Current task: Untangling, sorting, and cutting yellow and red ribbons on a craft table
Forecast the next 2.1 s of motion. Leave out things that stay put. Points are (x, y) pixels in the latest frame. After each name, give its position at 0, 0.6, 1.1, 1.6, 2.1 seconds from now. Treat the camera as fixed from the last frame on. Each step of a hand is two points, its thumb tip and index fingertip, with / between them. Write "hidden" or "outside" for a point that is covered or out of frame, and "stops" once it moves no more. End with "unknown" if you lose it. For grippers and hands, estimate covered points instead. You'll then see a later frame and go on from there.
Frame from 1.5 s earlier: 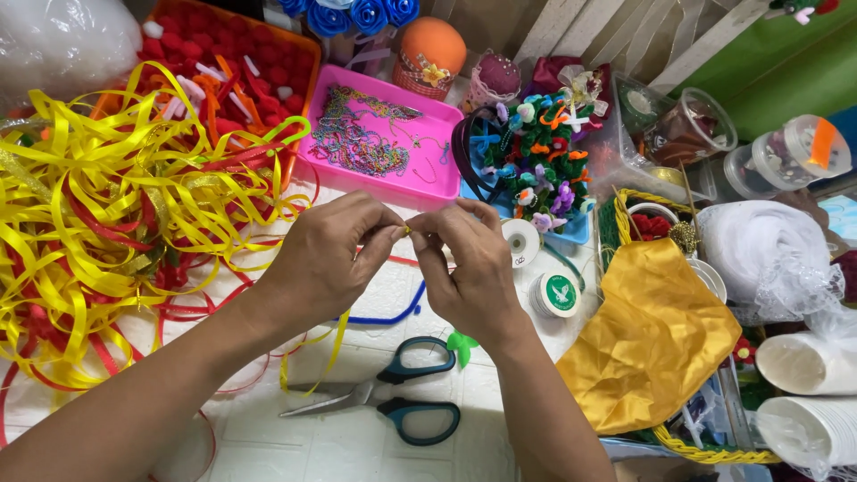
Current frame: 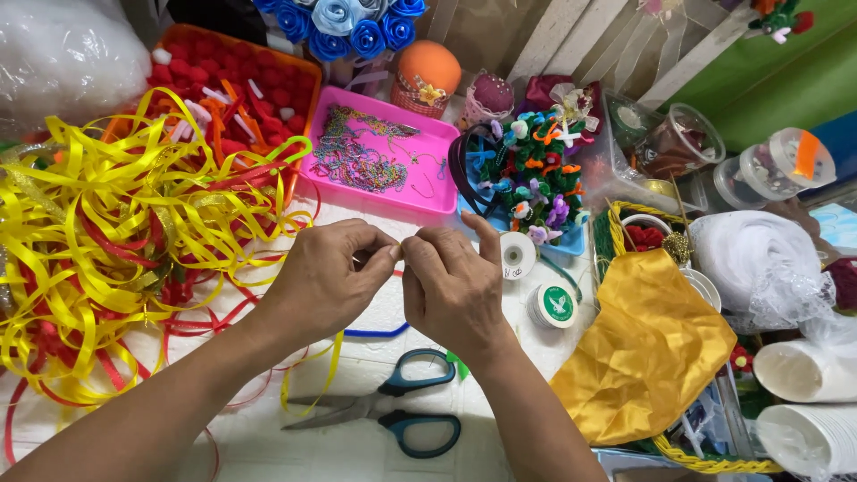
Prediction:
yellow ribbon strip: (337, 344) (347, 311) (334, 342) (331, 346) (333, 353)
left hand: (393, 248)/(394, 256) (380, 232)/(393, 241) (388, 242)/(399, 248) (393, 243)/(396, 253) (397, 252)/(403, 258)
right hand: (405, 251)/(402, 255) (405, 250)/(387, 231) (414, 247)/(399, 238) (412, 250)/(403, 255) (420, 247)/(409, 248)

